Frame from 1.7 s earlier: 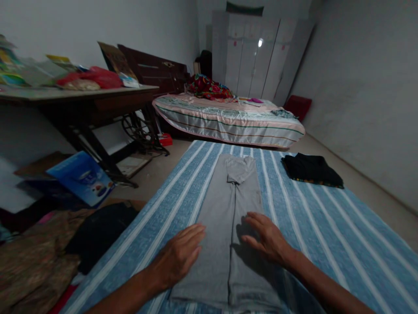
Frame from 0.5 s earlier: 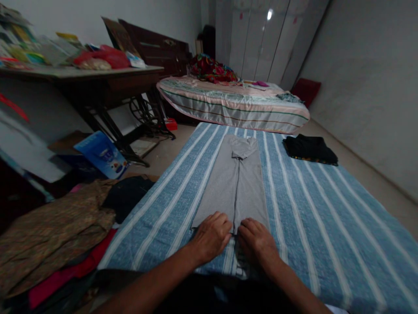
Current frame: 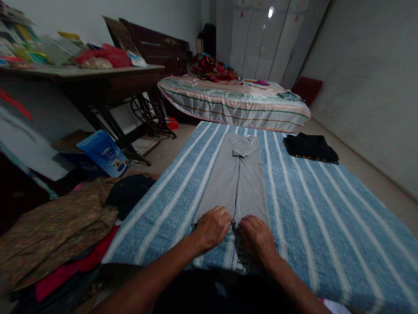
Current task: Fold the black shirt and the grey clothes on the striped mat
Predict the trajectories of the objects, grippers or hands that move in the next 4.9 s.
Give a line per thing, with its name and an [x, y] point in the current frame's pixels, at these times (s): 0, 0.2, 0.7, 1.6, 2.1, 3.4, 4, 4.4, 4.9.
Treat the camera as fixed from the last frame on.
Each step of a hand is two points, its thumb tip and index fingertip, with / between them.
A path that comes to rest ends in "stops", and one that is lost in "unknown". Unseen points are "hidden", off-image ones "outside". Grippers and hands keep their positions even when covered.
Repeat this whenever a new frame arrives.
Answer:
left hand: [228, 223]/[227, 228] [228, 224]/[227, 229] [230, 228]/[229, 229] [227, 227]/[229, 227] [221, 225]/[226, 227] [212, 228]/[224, 228] [208, 220]/[213, 223] [199, 219]/[203, 222] [195, 221]/[200, 223]
right hand: [243, 227]/[239, 229] [243, 226]/[240, 230] [243, 225]/[242, 229] [236, 225]/[232, 225] [238, 225]/[233, 225] [235, 227]/[231, 228] [236, 227]/[231, 226] [235, 227]/[231, 227] [235, 228]/[231, 230]

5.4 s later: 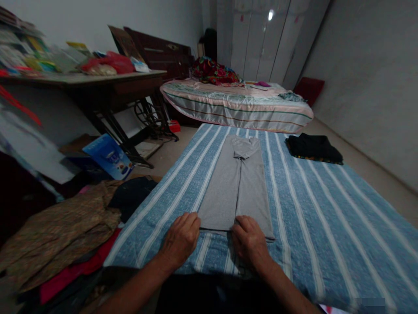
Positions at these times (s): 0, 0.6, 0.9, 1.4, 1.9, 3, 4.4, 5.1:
left hand: [194, 226]/[199, 229] [228, 227]/[230, 232] [229, 229]/[232, 233] [235, 232]/[236, 228] [235, 228]/[237, 230] [231, 240]/[235, 236] [231, 234]/[235, 234] [228, 236]/[234, 234]
right hand: [236, 231]/[232, 234] [244, 234]/[241, 227] [248, 237]/[244, 232] [247, 235]/[240, 232] [261, 234]/[253, 230] [275, 243]/[268, 237] [253, 271]/[243, 255] [245, 235]/[239, 230]

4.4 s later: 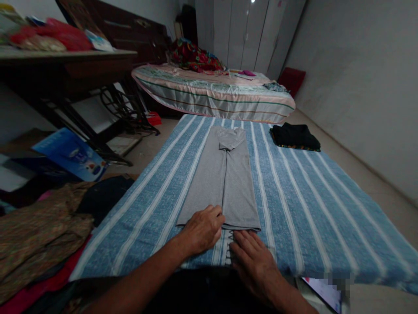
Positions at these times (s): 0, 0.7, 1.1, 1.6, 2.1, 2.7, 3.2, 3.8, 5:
left hand: [217, 229]/[221, 228] [214, 231]/[221, 229] [214, 231]/[221, 228] [216, 227]/[220, 228] [216, 224]/[219, 227] [212, 227]/[219, 225] [211, 225]/[216, 226] [193, 222]/[201, 222] [172, 211]/[190, 202]
right hand: [240, 262]/[230, 248] [231, 228]/[225, 224] [230, 225]/[226, 226] [232, 223]/[228, 225] [227, 222]/[224, 224] [228, 221]/[225, 224] [223, 222]/[221, 225] [224, 218]/[222, 222] [226, 203]/[223, 209]

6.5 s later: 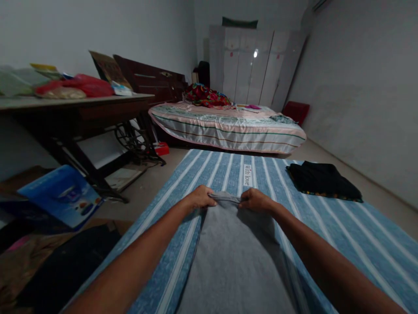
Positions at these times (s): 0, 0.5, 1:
grey shirt: [235, 260] [234, 244] [236, 243]
left hand: [217, 205]/[217, 206] [217, 199]/[213, 200] [215, 197]/[213, 197]

